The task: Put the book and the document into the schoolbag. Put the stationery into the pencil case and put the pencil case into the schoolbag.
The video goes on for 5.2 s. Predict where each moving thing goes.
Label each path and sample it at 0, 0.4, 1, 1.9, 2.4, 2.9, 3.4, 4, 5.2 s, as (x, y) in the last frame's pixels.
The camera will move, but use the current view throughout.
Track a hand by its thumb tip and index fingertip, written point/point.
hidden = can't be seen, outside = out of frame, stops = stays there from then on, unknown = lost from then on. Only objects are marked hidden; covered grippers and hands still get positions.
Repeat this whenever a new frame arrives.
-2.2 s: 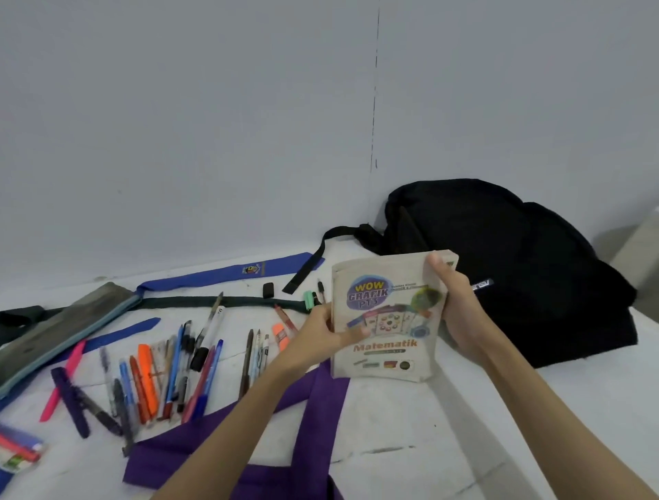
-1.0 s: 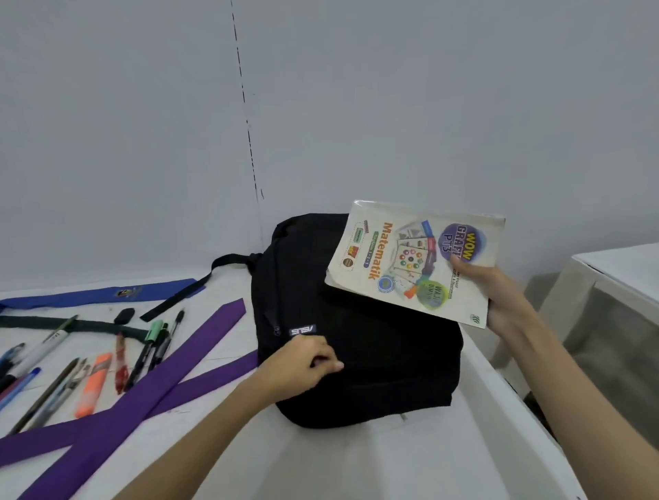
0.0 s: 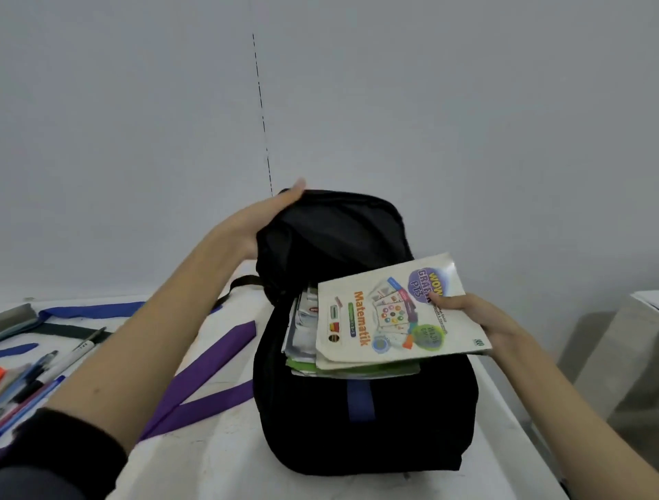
white Matematik book: (396, 312) (391, 280) (351, 275) (346, 274) (345, 276) (347, 278) hidden hidden hidden
black backpack: (360, 356) (359, 324) (355, 310) (356, 294) (359, 296) (360, 317) (361, 349) (366, 354) (366, 319)
left hand: (305, 184)/(312, 215) (326, 142)/(324, 154) (331, 133)/(326, 150) (344, 127)/(336, 148) (345, 135)/(341, 156) (355, 185)/(340, 202) (348, 398)/(334, 399) (367, 293)/(376, 290) (420, 265)/(423, 263)
right hand: (421, 302)/(409, 300) (392, 281)/(391, 282) (341, 284)/(339, 307) (342, 286)/(334, 276) (344, 306)/(331, 296) (392, 217)/(424, 169) (421, 383)/(413, 389) (444, 287)/(438, 291) (439, 279)/(441, 282)

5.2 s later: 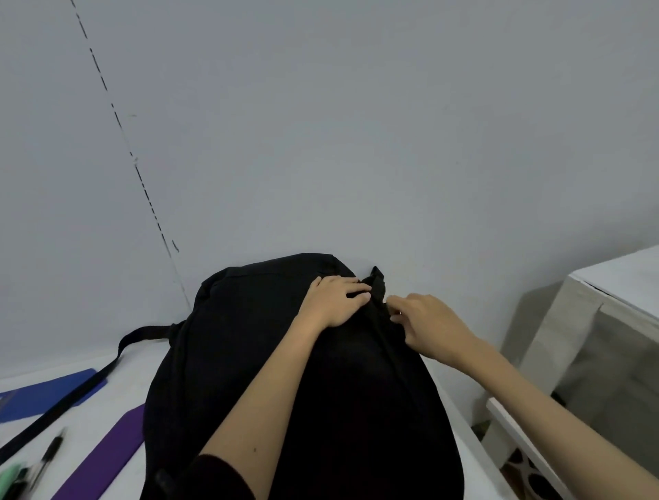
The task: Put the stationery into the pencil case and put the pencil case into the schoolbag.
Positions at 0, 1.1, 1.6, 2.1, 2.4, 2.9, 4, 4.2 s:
black backpack: (309, 381) (289, 422) (302, 405) (309, 391) (317, 382) (337, 389) (358, 402) (353, 399)
left hand: (368, 290)/(371, 283) outside outside outside outside (122, 411)/(118, 425) outside outside
right hand: (394, 311)/(397, 316) outside outside/(451, 498) outside outside outside (165, 462)/(158, 448) (194, 325)/(188, 321)

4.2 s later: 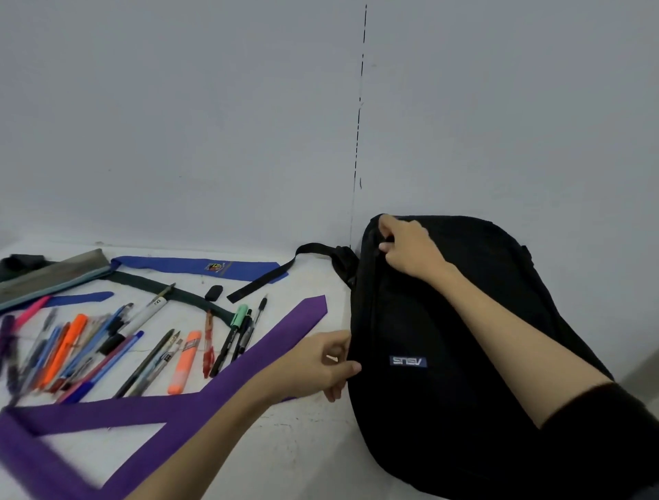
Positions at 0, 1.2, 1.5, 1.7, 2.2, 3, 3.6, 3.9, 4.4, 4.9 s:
black backpack: (463, 356) (457, 327) (458, 334) (460, 318) (394, 315) stops
mesh pencil case with blue zipper: (54, 278) (54, 278) (54, 278) (54, 278) (30, 272) (29, 236) (108, 306) (118, 301) (103, 307) (103, 316)
left hand: (362, 363)/(360, 364) (350, 285)/(342, 291) (346, 292)/(339, 300) (289, 296)/(288, 302) (21, 288)/(30, 283) outside/(4, 232) (97, 281)/(111, 297) (78, 271)/(131, 284) (90, 301)/(125, 295) (102, 316)/(138, 279)
right hand: (387, 244)/(387, 239) (426, 202)/(411, 182) (387, 240)/(392, 232) (326, 241)/(335, 240) (100, 271)/(96, 268) (57, 214)/(64, 195) (124, 265)/(119, 285) (141, 272)/(131, 289) (132, 285)/(121, 302) (102, 299)/(95, 316)

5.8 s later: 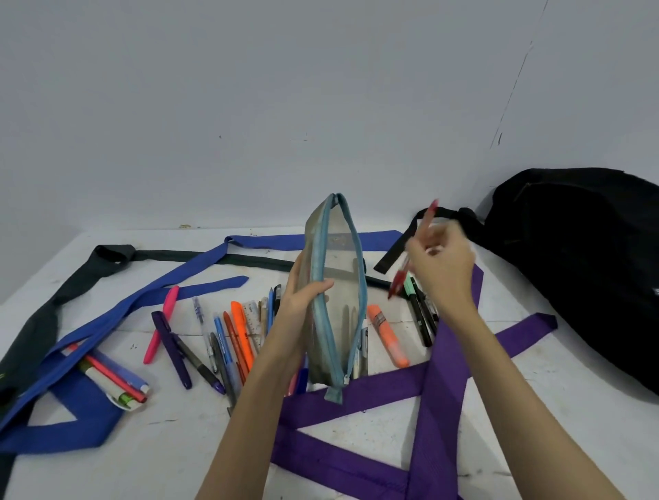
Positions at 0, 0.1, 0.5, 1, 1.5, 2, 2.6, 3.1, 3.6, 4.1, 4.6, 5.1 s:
mesh pencil case with blue zipper: (334, 291) (333, 290) (339, 290) (340, 295) (344, 294) (344, 298) (340, 297) (344, 292) (342, 295) (340, 296) (311, 284) (322, 289)
red pen: (413, 248) (420, 222) (343, 295) (334, 301) (337, 298) hidden hidden hidden hidden hidden hidden hidden
black marker with green cap: (418, 312) (418, 312) (418, 312) (417, 308) (376, 248) (339, 295) (335, 294) (342, 290) (341, 293) (339, 293) (311, 284) (319, 288)
clear pen with black grip: (425, 301) (425, 301) (425, 301) (425, 301) (425, 301) (425, 301) (416, 230) (327, 275) hidden hidden hidden hidden
thin black pen: (426, 311) (426, 311) (426, 311) (426, 311) (426, 311) (426, 311) (426, 311) (426, 311) (410, 301) (347, 283) hidden hidden
light orange highlighter: (388, 335) (388, 335) (388, 335) (388, 335) (388, 335) (388, 335) (388, 335) (388, 335) (388, 335) (388, 335) (388, 337) (359, 216)
left hand: (338, 283)/(320, 263) (334, 280)/(317, 264) (343, 273)/(332, 259) (344, 281)/(334, 270) (340, 281)/(335, 263) (334, 278)/(327, 263) (336, 277)/(322, 267) (334, 278)/(327, 269) (335, 283)/(332, 275) (336, 279)/(332, 274) (308, 274)/(306, 270) (316, 282)/(317, 278)
right hand: (412, 240)/(420, 235) (423, 215)/(447, 188) (350, 258)/(356, 232) (417, 302)/(419, 299) (375, 240)/(383, 172) (420, 255)/(421, 252) (413, 230)/(410, 237) (379, 229)/(386, 245) (403, 277)/(409, 284) (343, 279)/(356, 293) (366, 323)/(378, 310) (369, 193)/(378, 166)

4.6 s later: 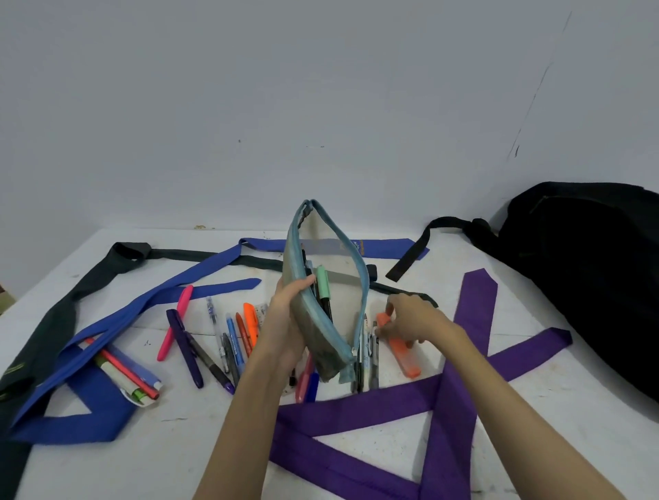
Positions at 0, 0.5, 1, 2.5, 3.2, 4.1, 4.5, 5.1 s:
mesh pencil case with blue zipper: (324, 289) (336, 294) (318, 289) (303, 282) (336, 296) (280, 281) (310, 286) (289, 306)
black marker with green cap: (324, 289) (331, 293) (313, 286) (301, 282) (339, 290) hidden hidden hidden
light orange highlighter: (398, 345) (379, 223) (326, 304) (313, 301) (350, 313) (295, 299) (320, 302) (306, 328)
clear pen with grey grip: (374, 359) (374, 359) (374, 359) (295, 280) (329, 284) (274, 276) (300, 279) hidden
white patterned pen: (366, 356) (366, 356) (366, 356) (362, 353) (352, 241) (283, 281) (309, 286) (295, 306)
dark grey pen: (359, 361) (359, 361) (359, 361) (359, 361) hidden (350, 350) (384, 213) (276, 299)
left hand: (323, 279)/(320, 274) (330, 287)/(331, 283) (316, 277)/(311, 271) (293, 271)/(304, 268) (333, 279)/(338, 278) (273, 269)/(287, 263) (309, 272)/(310, 269) (282, 295)/(295, 295)
right hand: (377, 330)/(389, 317) (388, 201)/(399, 174) (368, 309)/(385, 315) (357, 328)/(370, 329) (349, 227)/(356, 232) (341, 327)/(359, 332) (395, 206)/(402, 208) (341, 296)/(352, 311)

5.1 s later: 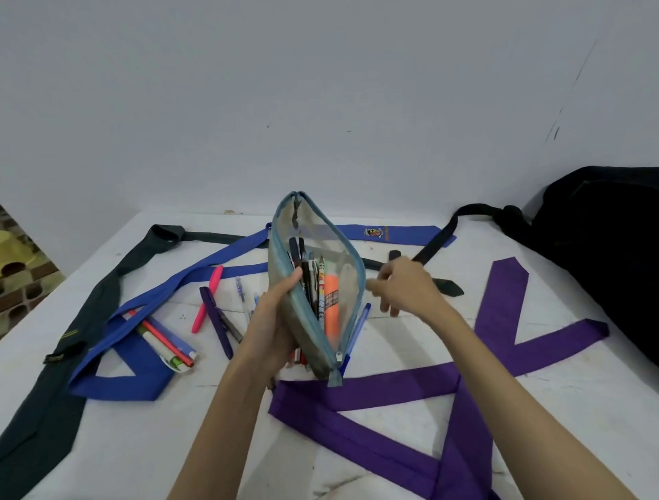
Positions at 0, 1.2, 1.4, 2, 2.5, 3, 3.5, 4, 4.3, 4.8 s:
mesh pencil case with blue zipper: (315, 286) (295, 290) (275, 289) (283, 291) (300, 286) (252, 279) (256, 272) (252, 271) (246, 268) (258, 267)
light orange highlighter: (332, 306) (309, 311) (296, 306) (301, 310) (317, 297) (261, 295) (263, 284) (261, 271) (256, 274) (266, 269)
white patterned pen: (321, 286) (297, 293) (283, 292) (289, 294) hidden hidden hidden hidden hidden hidden
dark grey pen: (306, 273) (289, 287) (270, 282) (277, 283) hidden hidden hidden hidden hidden hidden
blue ballpoint pen: (355, 337) (283, 335) (272, 335) (288, 339) (288, 311) hidden hidden hidden hidden hidden
dusky pink pen: (330, 350) (330, 350) (334, 359) (398, 274) (288, 273) (209, 270) (202, 257) (191, 249) (191, 246) (206, 247)
white marker with black cap: hidden hidden (335, 298) (335, 298) (334, 296) (333, 294) (306, 207) (235, 277) (233, 273) (245, 271)
beige and clear pen: hidden hidden (336, 275) (336, 275) (336, 275) (336, 275) (336, 275) (336, 275) (335, 276) (342, 196)
left hand: (309, 274)/(321, 276) (278, 277)/(296, 281) (262, 275)/(280, 279) (271, 278)/(285, 282) (290, 281)/(307, 276) (233, 269)/(259, 270) (242, 263)/(263, 267) (238, 257)/(257, 257) (231, 254)/(252, 260) (237, 252)/(259, 257)
right hand: (365, 279)/(376, 294) (360, 234)/(362, 248) (349, 344)/(346, 330) (396, 274)/(399, 252) (302, 248)/(307, 217) (336, 286)/(351, 296) (329, 208)/(346, 192) (280, 205)/(285, 197) (331, 264)/(344, 275) (337, 197)/(336, 194)

